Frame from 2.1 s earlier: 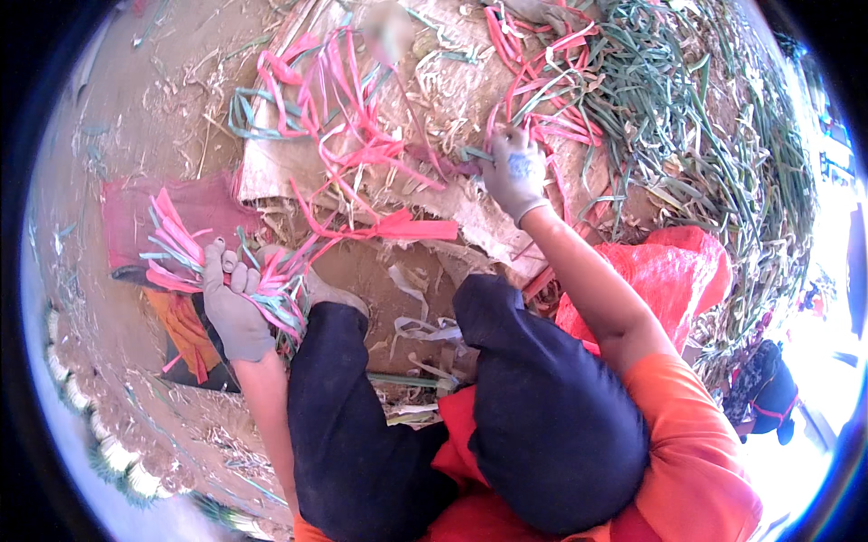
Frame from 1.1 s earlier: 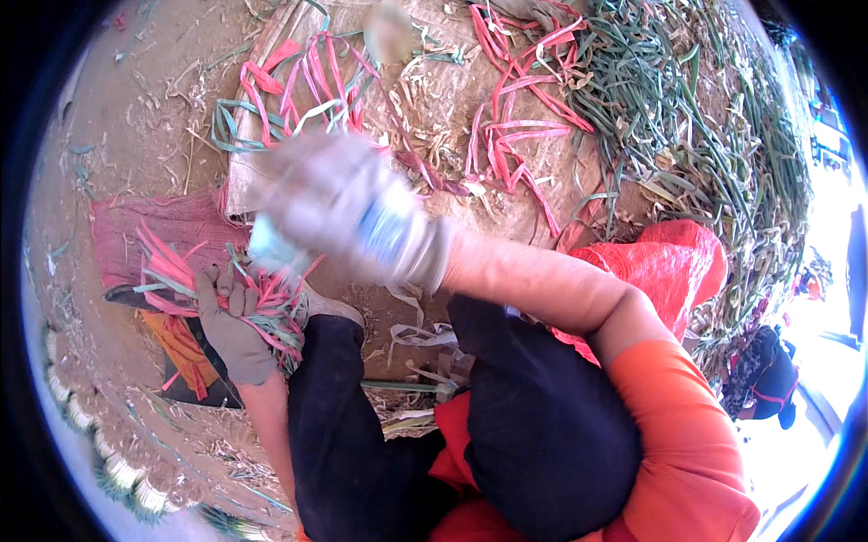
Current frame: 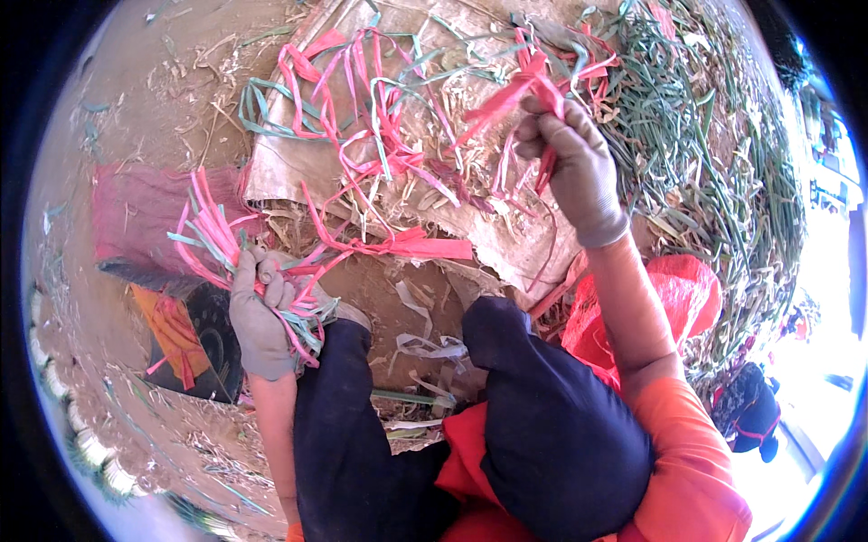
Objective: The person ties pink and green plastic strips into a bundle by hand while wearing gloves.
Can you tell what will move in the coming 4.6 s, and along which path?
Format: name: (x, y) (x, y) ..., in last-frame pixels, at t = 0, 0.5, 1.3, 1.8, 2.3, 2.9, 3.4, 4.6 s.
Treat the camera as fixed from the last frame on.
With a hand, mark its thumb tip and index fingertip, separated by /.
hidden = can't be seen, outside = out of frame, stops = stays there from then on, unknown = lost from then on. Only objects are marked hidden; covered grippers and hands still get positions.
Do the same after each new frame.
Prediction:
bundle of pink and green plastic strips: (233, 264) (242, 265) (243, 261) (244, 263) (248, 260) (260, 252) (254, 257) (269, 241)
wide pink plastic strip: (522, 92) (386, 128) stops
thin dark pink plastic strip: hidden (525, 159) (488, 206) (487, 210) (517, 189) (526, 196) (526, 196) hidden
light pink plastic strip: hidden hidden hidden hidden (478, 153) (478, 153) (478, 153) (402, 128)
left hand: (241, 255)/(256, 254) (251, 254)/(265, 253) (258, 255)/(274, 252) (259, 256)/(274, 253) (261, 256)/(274, 254) (271, 256)/(288, 257) (266, 254)/(293, 256) (286, 247)/(315, 249)
right hand: (541, 119)/(526, 97) (536, 159)/(545, 159) (508, 165)/(512, 165) (516, 166)/(517, 167) (546, 176)/(550, 174) (504, 111)/(498, 103) (500, 116)/(484, 100) (450, 141)/(443, 128)

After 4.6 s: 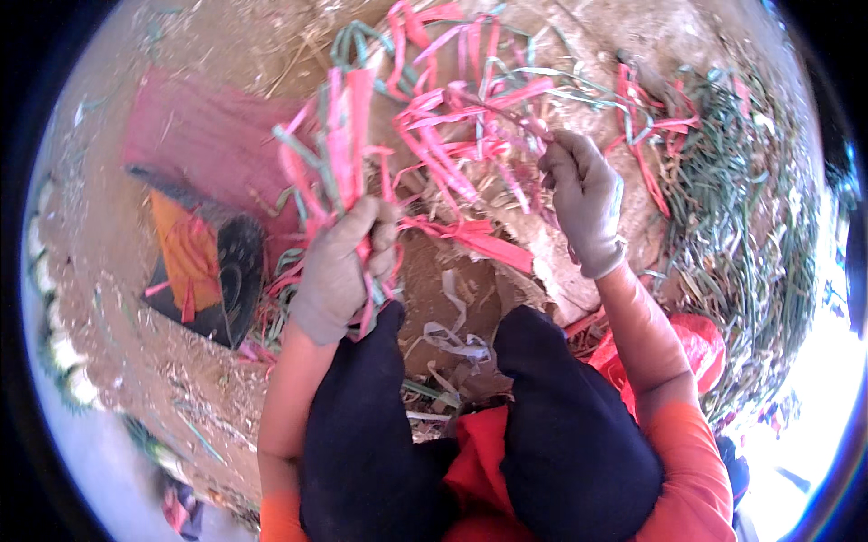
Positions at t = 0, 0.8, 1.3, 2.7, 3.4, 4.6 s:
bundle of pink and green plastic strips: (346, 190) (342, 193) (300, 198) (322, 195) (329, 198) (313, 199)
light pink plastic strip: (515, 122) (400, 192) (365, 173) hidden hidden hidden
pink plastic strip: (640, 163) (640, 163) (640, 163) (604, 145) (416, 138) hidden
pink plastic strip: hidden hidden hidden (689, 128) (689, 128) (555, 101)
left hand: (365, 201)/(394, 214) (376, 191)/(385, 213) (326, 196)/(346, 199) (341, 201)/(360, 201) (347, 198)/(367, 199) (330, 203)/(348, 199)
right hand: (556, 151)/(553, 136) (414, 211)/(408, 201) (406, 183)/(395, 182) (599, 161)/(606, 165) (501, 132)/(515, 98) (637, 120)/(639, 103)

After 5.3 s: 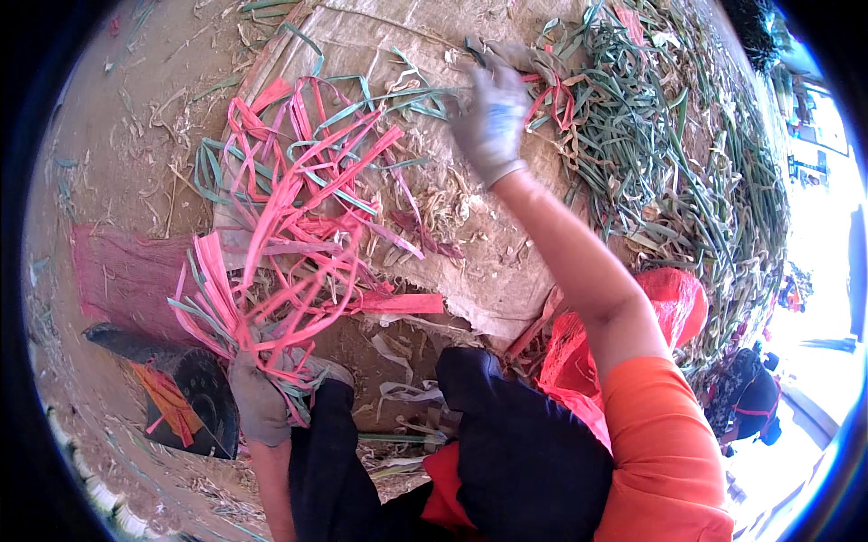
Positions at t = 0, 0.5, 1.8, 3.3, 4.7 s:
bundle of pink and green plastic strips: (231, 332) (202, 336) (199, 351) (218, 338) (285, 319)
green plastic strip: hidden hidden hidden (520, 202) (427, 262)
left hand: (249, 339)/(264, 320) (218, 332)/(229, 317) (217, 336)/(225, 335) (233, 327)/(246, 320) (296, 320)/(326, 317)
right hand: (448, 95)/(461, 68) (461, 138)/(466, 100) (382, 235)/(372, 222) (514, 245)/(525, 226) (318, 328)/(296, 315)

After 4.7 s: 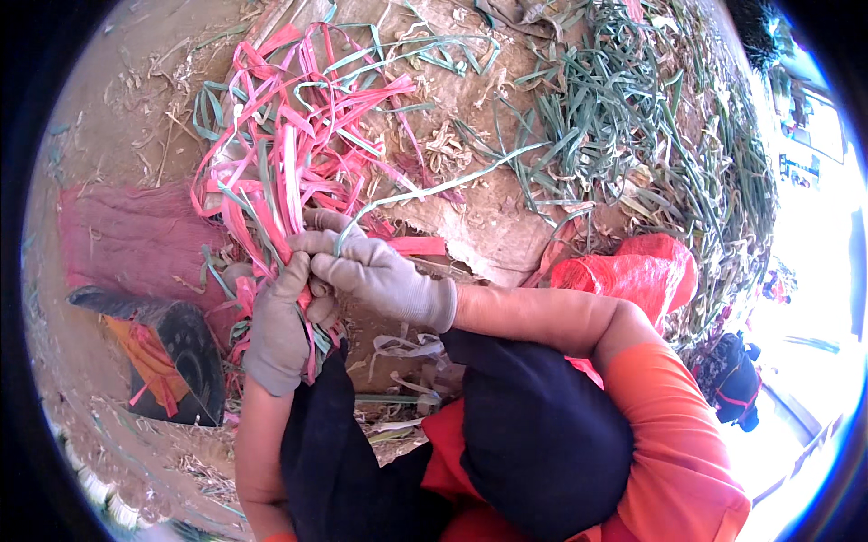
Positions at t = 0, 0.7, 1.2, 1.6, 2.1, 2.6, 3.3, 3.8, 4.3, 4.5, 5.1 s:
bundle of pink and green plastic strips: (282, 251) (232, 242) (166, 404) (153, 474) (129, 344) (238, 243) (284, 244) (285, 256) (166, 300) (135, 373) (165, 489)
green plastic strip: (434, 190) (405, 208) (391, 248) (352, 287) (379, 278) (394, 273) hidden hidden hidden hidden hidden
green plastic strip: hidden hidden hidden (537, 162) (537, 140) (523, 131) (356, 198) (377, 171) (317, 277) (362, 265) (349, 275)
left hand: (294, 251)/(325, 250) (261, 245)/(281, 239) (158, 401)/(156, 393) (128, 462)/(131, 459) (153, 332)/(169, 330) (256, 249)/(280, 255) (302, 247)/(336, 250) (295, 253)/(329, 243) (182, 284)/(195, 279) (149, 372)/(145, 358) (144, 474)/(146, 465)
right hand: (318, 257)/(294, 246) (351, 219)/(327, 237) (564, 141)/(555, 142) (573, 136)/(570, 135) (590, 97)/(573, 97) (579, 112)/(553, 114) (388, 297)/(387, 279) (392, 302)/(394, 290) (438, 259)/(436, 251) (492, 214)/(487, 205) (553, 171)/(559, 162)

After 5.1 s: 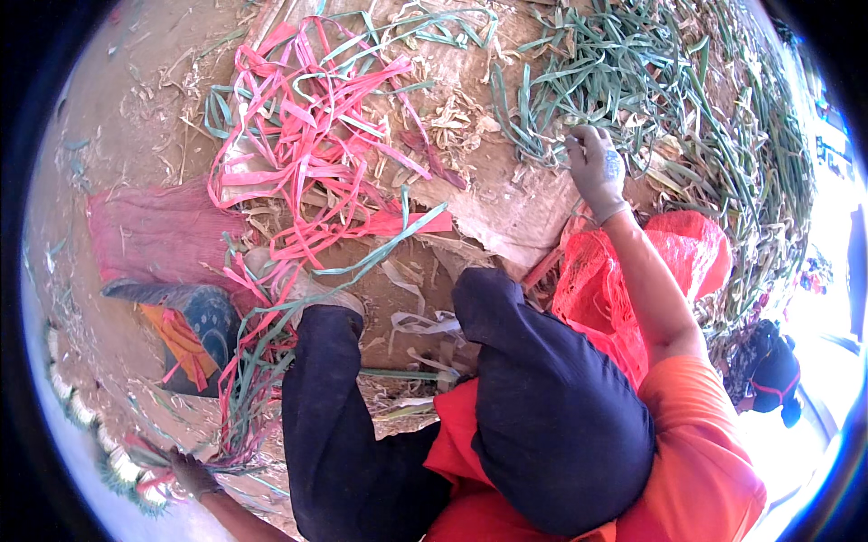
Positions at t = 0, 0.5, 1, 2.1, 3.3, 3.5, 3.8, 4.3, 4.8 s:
bundle of pink and green plastic strips: (190, 463) (129, 365) (228, 286) (230, 274) (225, 282) (222, 286) (223, 286) (230, 270) (275, 248)
green plastic strip: (373, 255) (369, 254) (370, 243) (371, 239) (357, 250) (350, 252) (347, 254) (342, 254) hidden
green plastic strip: hidden hidden (535, 124) (531, 101) (388, 196) (414, 203) (527, 257) (516, 144) (369, 244)
left hand: (170, 450)/(173, 441) (133, 351)/(141, 347) (246, 276)/(264, 272) (249, 275)/(268, 274) (241, 270)/(255, 264) (238, 273)/(252, 266) (238, 273)/(255, 265) (249, 265)/(272, 260) (281, 246)/(318, 237)
right hand: (566, 142)/(572, 133) (581, 108)/(573, 108) (585, 112)/(574, 99) (529, 117)/(523, 117) (426, 280)/(418, 273) (435, 286)/(427, 281) (643, 119)/(655, 161) (514, 148)/(490, 155) (332, 292)/(319, 305)

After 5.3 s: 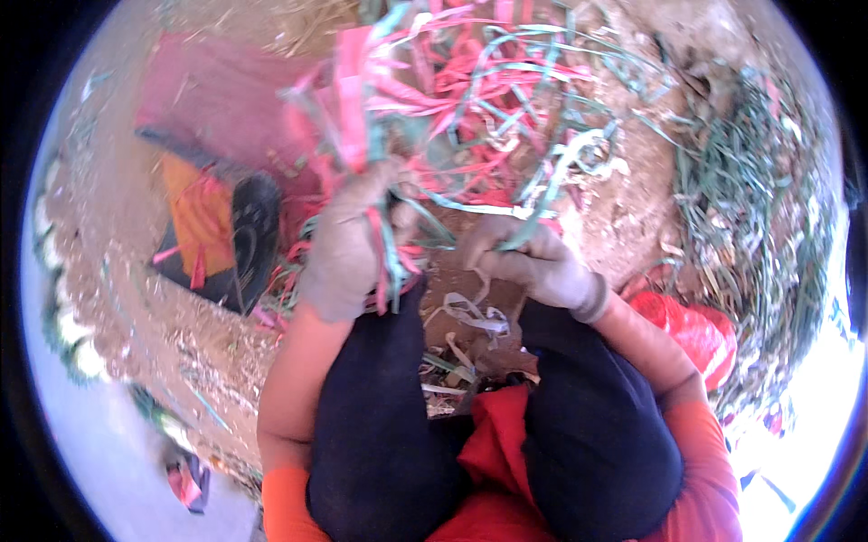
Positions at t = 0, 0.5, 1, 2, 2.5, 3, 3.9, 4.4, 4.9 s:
bundle of pink and green plastic strips: (359, 156) (207, 263) (167, 444) (316, 182) (331, 180) (331, 177) (328, 180) (197, 225) outside
green plastic strip: (522, 230) (460, 249) (420, 237) hidden hidden hidden hidden hidden hidden
green plastic strip: hidden (575, 135) (575, 135) (563, 148) (463, 152) stops
tangle of green plastic strips: hidden (723, 175) (723, 175) (723, 175) (717, 171) (722, 174) (687, 175) (740, 218) (789, 371)
left hand: (380, 168)/(404, 172) (201, 262)/(209, 248) (155, 410)/(156, 401) (331, 190)/(357, 206) (344, 188)/(365, 208) (347, 189)/(367, 206) (347, 187)/(365, 202) (242, 214)/(263, 225) (183, 536)/outside
right hand: (487, 263)/(474, 266) (631, 204)/(616, 209) (686, 200)/(680, 199) (581, 126)/(575, 123) (674, 184)/(684, 183) (607, 192)/(611, 185) (718, 189)/(717, 188) (800, 255)/(794, 246) (789, 324)/(802, 294)

